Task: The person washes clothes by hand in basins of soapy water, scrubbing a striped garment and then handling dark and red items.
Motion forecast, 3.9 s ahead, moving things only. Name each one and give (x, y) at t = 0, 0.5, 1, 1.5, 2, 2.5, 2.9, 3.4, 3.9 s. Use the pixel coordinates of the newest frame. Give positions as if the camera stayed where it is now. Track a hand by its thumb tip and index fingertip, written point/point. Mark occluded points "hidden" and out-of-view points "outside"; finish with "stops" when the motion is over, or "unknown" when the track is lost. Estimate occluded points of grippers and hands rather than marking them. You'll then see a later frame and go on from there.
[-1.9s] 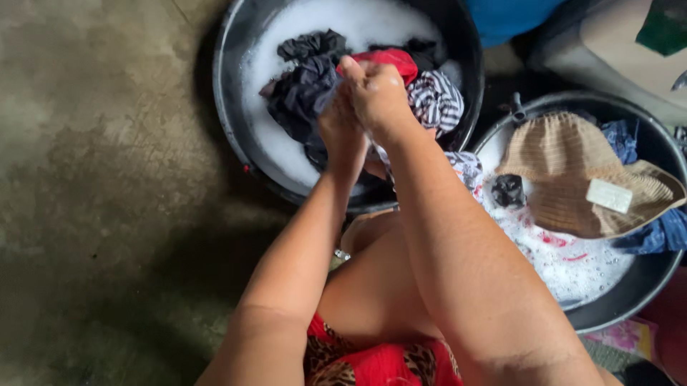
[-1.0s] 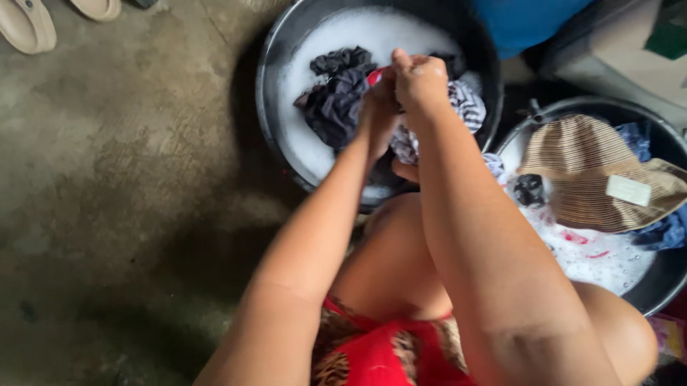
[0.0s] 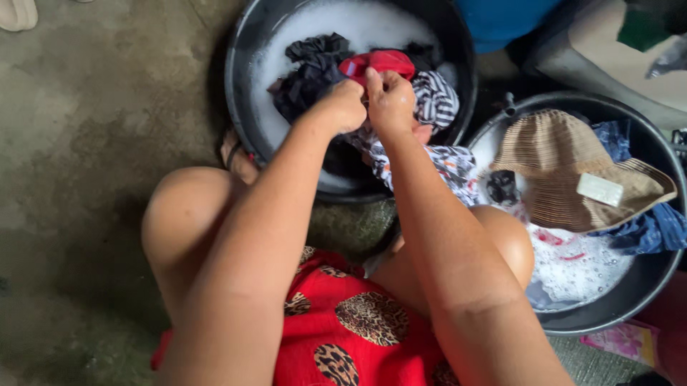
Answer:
white, black and red patterned garment: (435, 166) (435, 115) (448, 102) (445, 114) (442, 118) (442, 61) (434, 92) (438, 145) (444, 130)
dark navy shorts: (306, 88) (306, 88) (306, 88) (349, 56) (349, 78) (342, 80) (338, 85) (342, 96) (362, 99)
left hand: (363, 105)/(360, 106) (368, 105)/(366, 109) (362, 99)/(358, 105) (360, 102)/(344, 79) (363, 105)/(351, 107) (360, 84)/(379, 110) (374, 79)/(383, 98) (346, 113)/(335, 109) (352, 54)/(351, 59)
right hand: (370, 71)/(373, 84) (373, 101)/(375, 104) (368, 103)/(370, 96) (370, 107)/(372, 97) (369, 115)/(372, 102) (384, 40)/(387, 33) (381, 78)/(382, 77) (361, 163)/(363, 152) (385, 96)/(371, 109)

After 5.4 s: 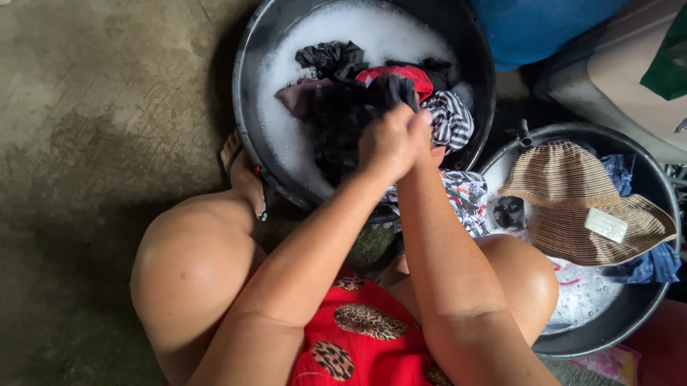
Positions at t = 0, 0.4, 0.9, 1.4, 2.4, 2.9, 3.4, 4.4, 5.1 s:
dark navy shorts: (370, 107) (359, 112) (358, 118) (360, 90) (380, 110) (368, 102) (381, 96) (381, 98) (366, 92)
left hand: (419, 108)/(405, 121) (402, 119)/(395, 131) (397, 75)/(389, 94) (290, 66)/(317, 78) (356, 90)/(347, 86) (325, 78)/(364, 87) (392, 93)/(380, 105) (324, 73)/(366, 77) (376, 86)/(372, 97)
right hand: (413, 101)/(390, 104) (400, 102)/(388, 98) (347, 152)/(357, 134) (406, 60)/(368, 63) (404, 103)/(383, 100) (390, 87)/(393, 87) (396, 101)/(391, 105) (410, 67)/(395, 64) (401, 92)/(390, 101)

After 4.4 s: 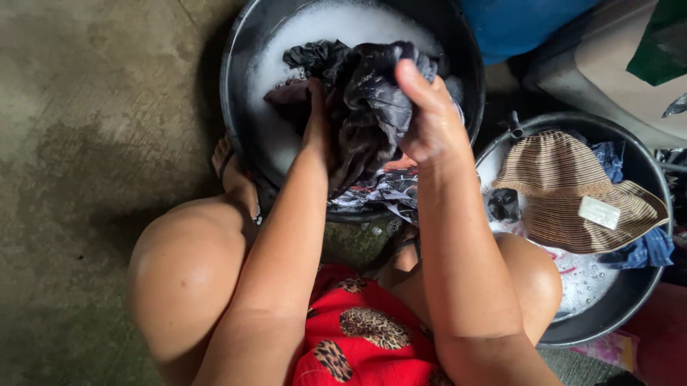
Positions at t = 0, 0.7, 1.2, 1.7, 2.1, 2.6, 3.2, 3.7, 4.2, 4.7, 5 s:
dark navy shorts: (374, 102) (359, 95) (357, 115) (358, 98) (372, 121) (352, 110) (357, 101) (373, 109) (375, 90) (363, 93) (366, 99)
left hand: (314, 79)/(357, 80) (369, 90)/(364, 101) (429, 140)/(425, 131) (394, 99)/(383, 112) (365, 93)/(356, 108) (395, 118)/(385, 131) (402, 113)/(390, 131) (354, 68)/(349, 91) (312, 71)/(328, 74) (418, 120)/(394, 89) (338, 93)/(340, 99)
right hand: (401, 71)/(386, 68) (394, 93)/(384, 102) (401, 101)/(393, 101) (392, 104)/(381, 105) (393, 90)/(377, 98) (397, 92)/(381, 95) (393, 98)/(377, 98) (345, 150)/(345, 129) (405, 64)/(383, 66) (408, 92)/(391, 91) (358, 106)/(352, 110)

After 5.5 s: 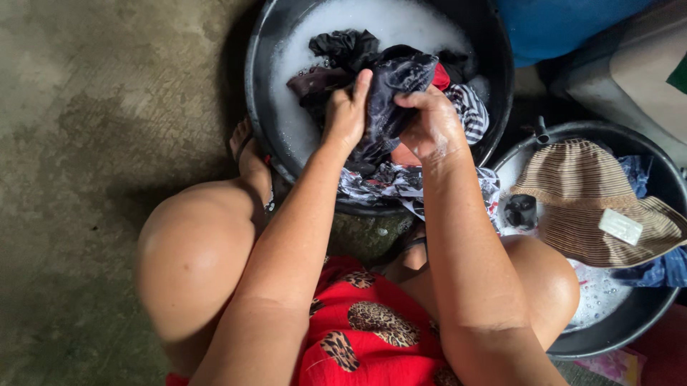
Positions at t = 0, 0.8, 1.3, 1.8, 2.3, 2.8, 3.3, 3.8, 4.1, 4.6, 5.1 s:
dark navy shorts: (386, 99) (372, 100) (381, 105) (352, 102) (376, 108) (380, 97) (377, 104) (378, 100) (373, 114) (379, 90) (374, 115)
left hand: (362, 70)/(361, 93) (352, 41)/(351, 52) (349, 50)/(356, 75) (399, 105)/(389, 104) (372, 76)/(370, 87) (379, 76)/(358, 69) (366, 65)/(358, 82) (371, 84)/(354, 78) (371, 78)/(366, 90) (342, 69)/(350, 89) (360, 79)/(358, 94)
right hand: (404, 96)/(397, 79) (402, 75)/(379, 80) (418, 60)/(388, 68) (402, 96)/(382, 99) (392, 88)/(373, 95) (405, 76)/(384, 66) (386, 96)/(376, 81) (395, 97)/(387, 68) (378, 129)/(375, 108) (405, 81)/(392, 70) (400, 84)/(386, 87)

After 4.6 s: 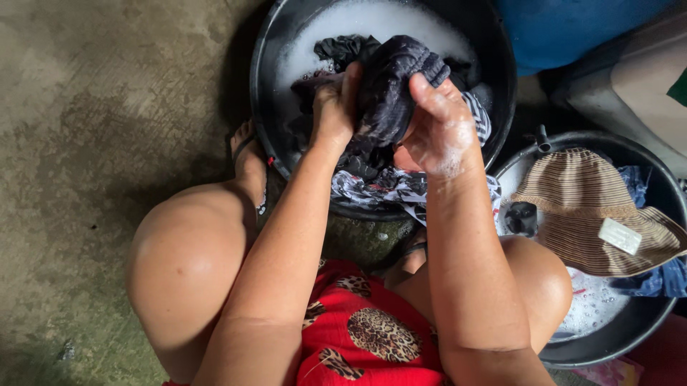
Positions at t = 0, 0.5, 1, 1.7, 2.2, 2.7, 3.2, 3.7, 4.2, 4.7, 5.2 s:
dark navy shorts: (389, 91) (382, 116) (330, 135) (378, 114) (394, 97) (381, 128) (387, 83) (374, 102) (366, 93) (383, 91) (379, 125)
left hand: (352, 68)/(359, 88) (370, 79)/(367, 94) (402, 91)/(388, 119) (374, 66)/(367, 78) (396, 83)/(383, 101) (383, 86)/(377, 105) (392, 96)/(380, 64) (377, 64)/(362, 43) (331, 63)/(320, 47) (358, 52)/(362, 77) (398, 82)/(386, 102)
right hand: (417, 83)/(404, 72) (410, 86)/(396, 88) (402, 97)/(390, 98) (366, 127)/(374, 121) (406, 83)/(401, 86) (394, 86)/(382, 93) (420, 74)/(381, 70) (355, 154)/(368, 145) (386, 71)/(378, 86) (404, 76)/(403, 61) (412, 83)/(395, 89)

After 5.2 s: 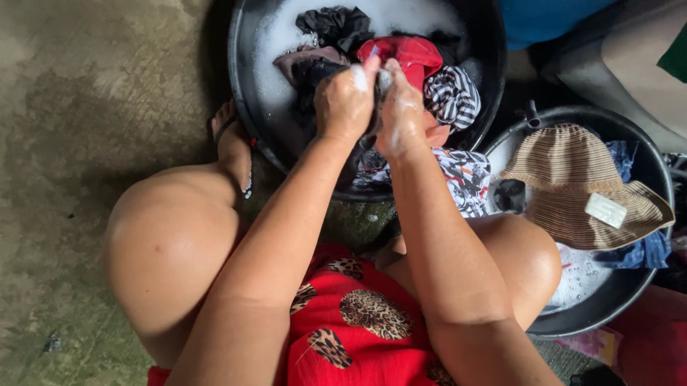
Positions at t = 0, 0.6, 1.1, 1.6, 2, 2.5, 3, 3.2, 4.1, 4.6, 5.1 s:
dark navy shorts: (370, 113) (377, 111) (364, 115) (376, 95) (370, 87) (379, 88) (385, 99) (383, 94) (367, 96) (377, 102) (381, 100)
left hand: (388, 66)/(377, 88) (364, 87)/(356, 97) (370, 66)/(359, 60) (370, 60)/(364, 67) (370, 50)/(343, 39) (337, 63)/(350, 90) (377, 88)/(371, 68) (370, 83)/(368, 74) (331, 70)/(320, 74) (366, 71)/(367, 85) (363, 84)/(355, 79)
right hand: (403, 67)/(386, 74) (402, 58)/(395, 49) (381, 87)/(377, 79) (409, 80)/(404, 54) (359, 114)/(367, 107) (395, 65)/(390, 55) (384, 79)/(389, 71) (374, 98)/(383, 81) (403, 90)/(407, 72) (378, 76)/(380, 79) (407, 83)/(413, 74)

